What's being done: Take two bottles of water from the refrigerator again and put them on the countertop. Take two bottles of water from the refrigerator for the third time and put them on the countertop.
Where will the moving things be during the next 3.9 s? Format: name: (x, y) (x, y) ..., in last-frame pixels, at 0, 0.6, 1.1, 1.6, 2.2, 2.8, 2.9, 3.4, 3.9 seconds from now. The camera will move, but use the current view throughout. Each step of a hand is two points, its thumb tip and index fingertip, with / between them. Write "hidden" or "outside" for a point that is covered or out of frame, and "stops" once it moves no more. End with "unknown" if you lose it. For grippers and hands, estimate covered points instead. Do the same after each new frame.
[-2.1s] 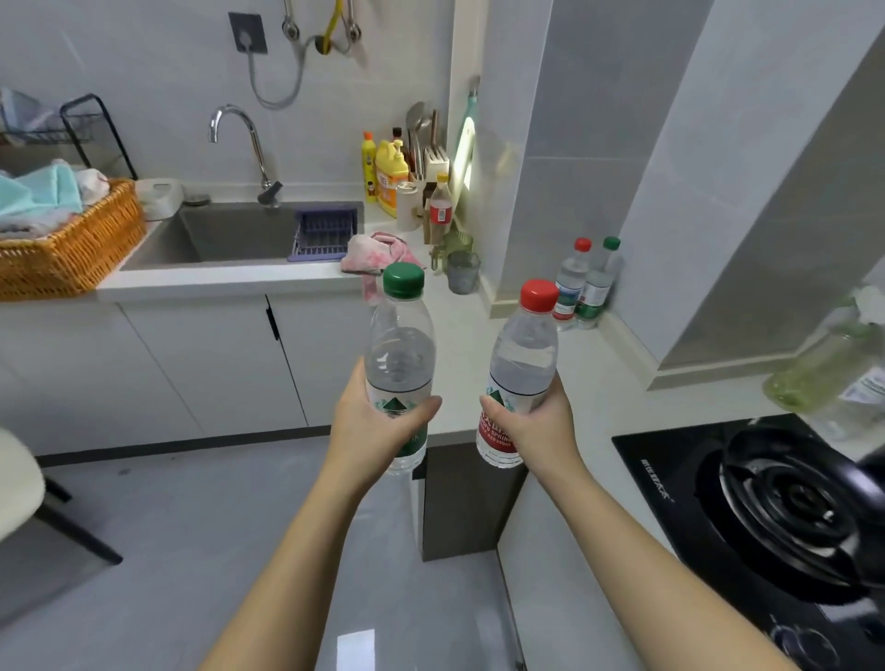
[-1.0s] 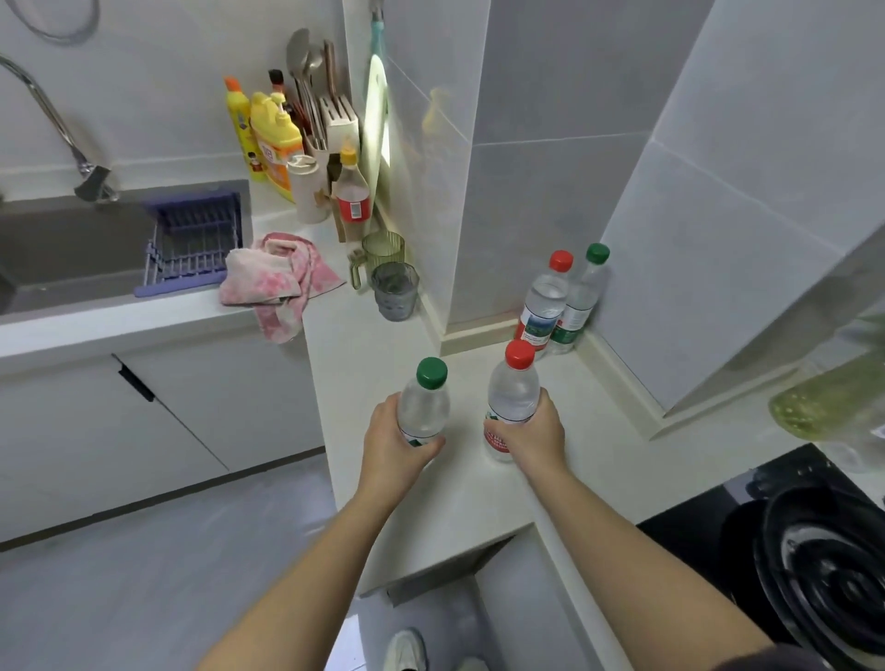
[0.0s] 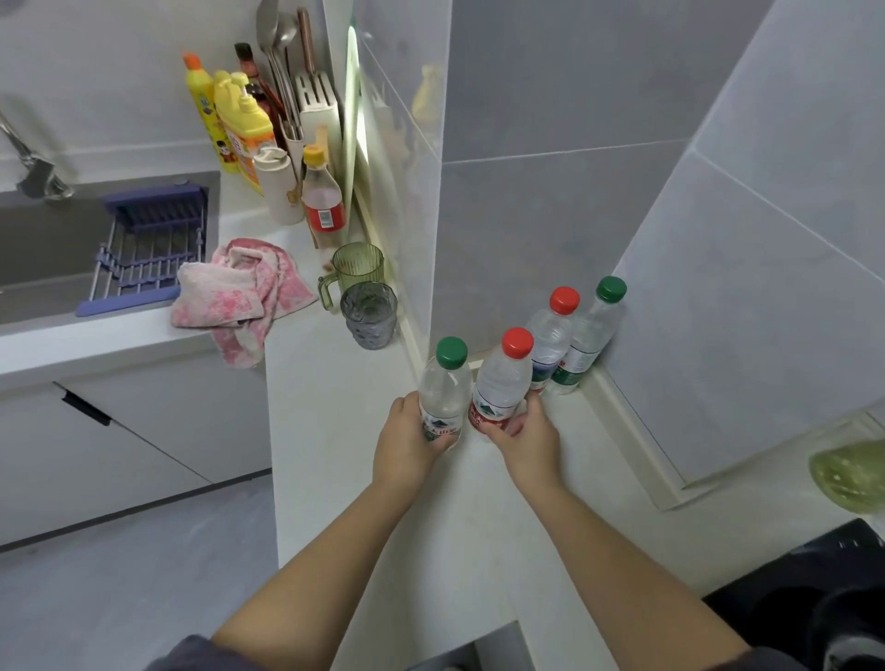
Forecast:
green-capped water bottle: (444, 394) (453, 371) (455, 370) (455, 370) (454, 356) (454, 356) (454, 356) (454, 356) hidden
red-capped water bottle: (501, 383) (501, 356) (503, 355) (501, 356) (501, 356) (501, 356) (501, 356) hidden hidden
left hand: (456, 431)/(432, 405) (467, 410)/(433, 385) (465, 409)/(430, 391) (461, 425)/(421, 403) (347, 502)/(299, 445) outside outside unknown
right hand: (477, 423)/(507, 406) (491, 406)/(515, 403) (491, 398)/(565, 380) (490, 405)/(561, 379) (416, 479)/(451, 406) outside outside unknown

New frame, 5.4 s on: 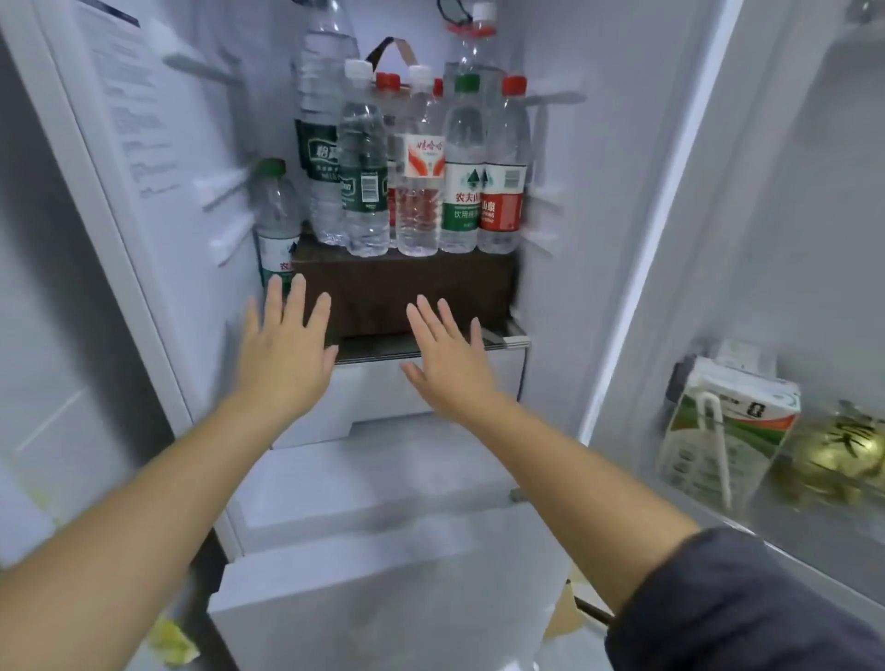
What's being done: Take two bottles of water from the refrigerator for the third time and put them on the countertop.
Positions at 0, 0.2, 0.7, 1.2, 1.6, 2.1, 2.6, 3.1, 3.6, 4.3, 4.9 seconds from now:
green-capped water bottle: (278, 232) (278, 232) (274, 216) (268, 212) (222, 172) (351, 237) (424, 254) (416, 233) (421, 221) (421, 218) (424, 226)
red-capped water bottle: hidden hidden hidden hidden hidden (257, 179) (257, 179) (257, 179) (297, 217) (291, 207) (272, 197)
left hand: (330, 345)/(317, 294) (293, 265)/(289, 215) (286, 199)/(277, 164) (274, 197)/(269, 180) (288, 141)/(267, 138) (396, 197)/(389, 179) (328, 302)/(334, 249) (307, 244)/(309, 240) (290, 196)/(288, 163) (279, 188)/(283, 161) (275, 189)/(268, 170)
right hand: (404, 357)/(413, 304) (387, 316)/(387, 263) (383, 310)/(384, 255) (376, 308)/(383, 252) (367, 304)/(381, 252) (375, 330)/(392, 299) (421, 318)/(449, 300) (431, 208)/(430, 211) stops

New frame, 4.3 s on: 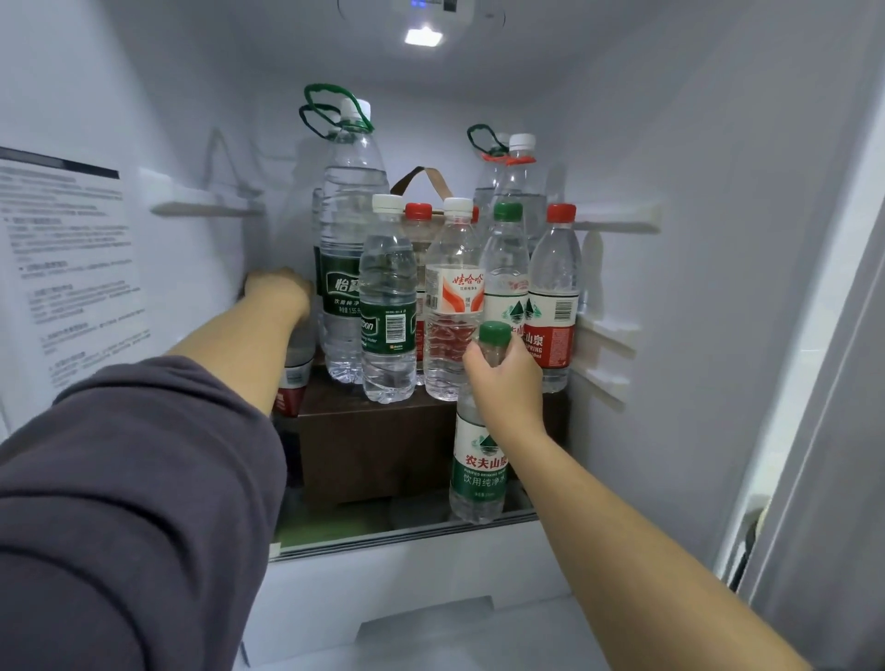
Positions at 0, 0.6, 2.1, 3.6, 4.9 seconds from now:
green-capped water bottle: (481, 429) (478, 429) (480, 426) (505, 445) hidden
red-capped water bottle: (296, 362) (261, 385) (379, 472) (354, 530) hidden
left hand: (289, 318)/(296, 287) (282, 330)/(276, 305) (421, 452)/(380, 418) (435, 507)/(389, 465) unknown
right hand: (473, 343)/(474, 345) (465, 345)/(469, 351) (448, 433)/(478, 404) (462, 503)/(506, 454) unknown

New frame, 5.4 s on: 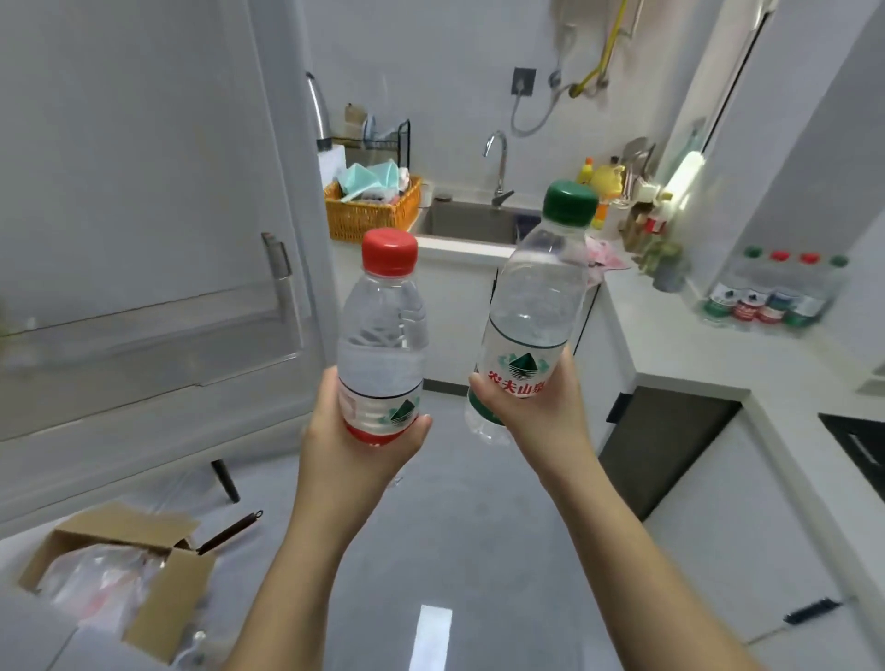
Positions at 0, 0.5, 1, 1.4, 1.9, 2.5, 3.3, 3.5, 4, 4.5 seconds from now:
green-capped water bottle: (530, 318) (737, 313) (828, 308) (786, 277) (760, 257) (773, 306) (760, 322) (766, 322) (797, 322) (823, 321)
red-capped water bottle: (383, 349) (586, 324) (665, 307) (670, 276) (668, 260) (702, 317) (688, 332) (696, 333) (733, 335) (773, 335)
left hand: (422, 424)/(381, 385) (656, 380)/(623, 343) (745, 353)/(714, 319) (724, 302)/(698, 275) (701, 272)/(686, 248) (724, 320)/(709, 305) (709, 335)/(702, 317) (716, 334)/(704, 322) (749, 334)/(736, 322) (781, 336)/(767, 323)
right hand: (468, 379)/(509, 339) (677, 360)/(711, 326) (768, 347)/(800, 319) (736, 307)/(770, 287) (718, 283)/(749, 271) (744, 329)/(765, 324) (726, 344)/(751, 341) (733, 343)/(757, 342) (762, 346)/(789, 344) (789, 346)/(814, 346)

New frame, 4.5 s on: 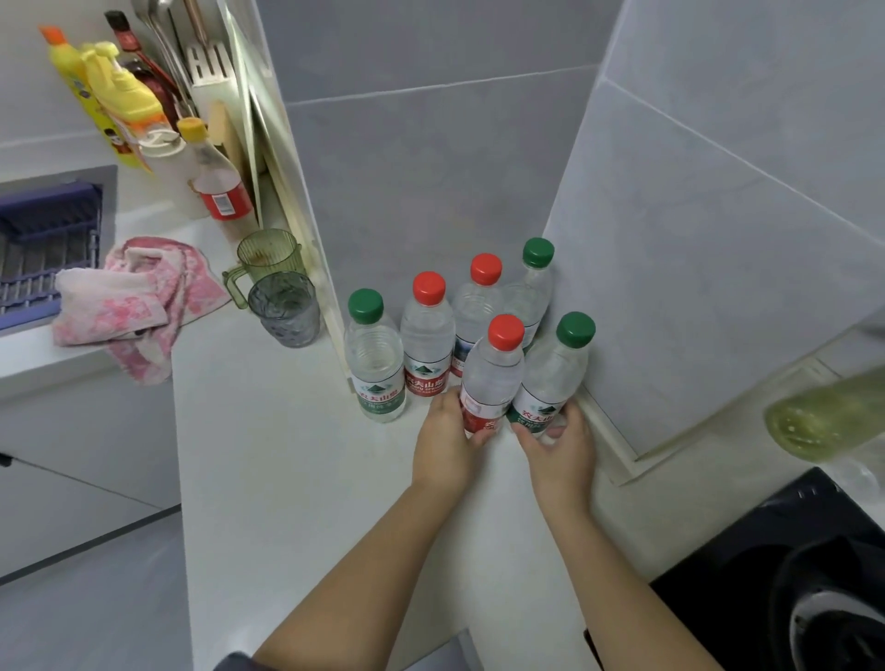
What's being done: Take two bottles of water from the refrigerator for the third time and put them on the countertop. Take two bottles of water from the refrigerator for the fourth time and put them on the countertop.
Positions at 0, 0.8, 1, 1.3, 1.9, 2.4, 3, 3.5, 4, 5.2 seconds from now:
green-capped water bottle: (549, 378) (553, 346) (552, 344) (550, 346) (550, 346) hidden hidden hidden hidden hidden
red-capped water bottle: (491, 376) (499, 362) (499, 361) (496, 355) (496, 355) (496, 355) hidden hidden hidden hidden
left hand: (496, 426)/(470, 391) (501, 407)/(468, 388) (497, 408)/(466, 392) (482, 431)/(438, 390) outside unknown
right hand: (513, 425)/(548, 408) (522, 402)/(545, 380) (524, 402)/(546, 382) (514, 435)/(551, 387) outside/(165, 537) unknown

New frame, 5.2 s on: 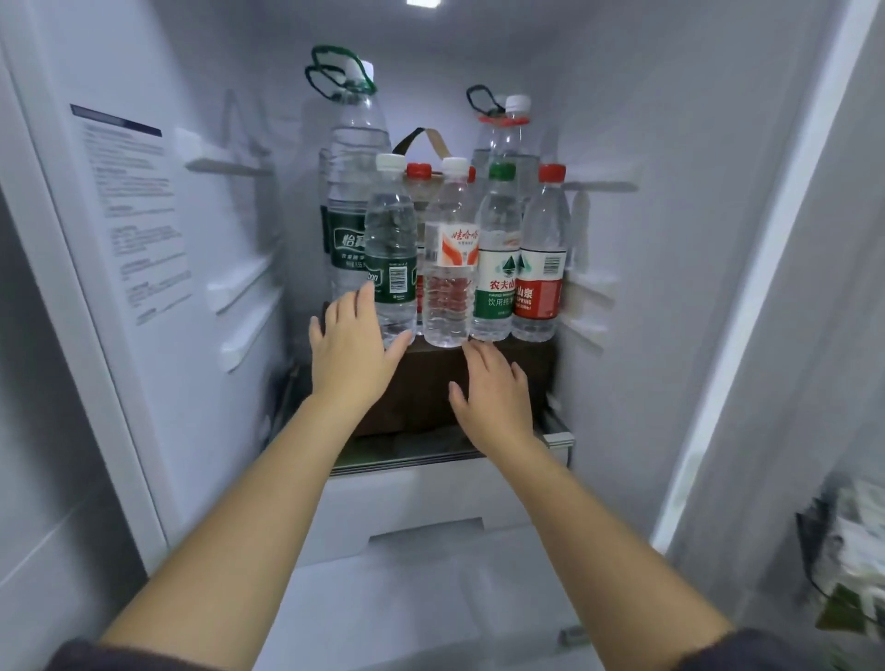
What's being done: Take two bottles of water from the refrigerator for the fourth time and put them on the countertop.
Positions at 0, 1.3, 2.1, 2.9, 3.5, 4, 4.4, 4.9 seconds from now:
white-capped water bottle with dark green label: (391, 252) (363, 257) (363, 256) (396, 439) (402, 529) (401, 533) (404, 532) (445, 556)
white-capped water bottle with red and white label: (451, 253) (447, 256) (437, 257) (487, 439) (489, 524) (493, 528) (491, 527) (551, 570)
left hand: (407, 325)/(366, 278) (389, 294)/(351, 276) (389, 293)/(349, 275) (430, 479)/(378, 432) (431, 573)/(389, 525) (434, 586)/(385, 524) (436, 580)/(406, 523) (479, 607)/(448, 555)
right hand: (453, 379)/(467, 337) (447, 194)/(473, 158) (414, 278)/(441, 255) (450, 465)/(490, 430) (455, 543)/(495, 507) (459, 568)/(503, 496) (454, 565)/(482, 507) (502, 613)/(531, 552)

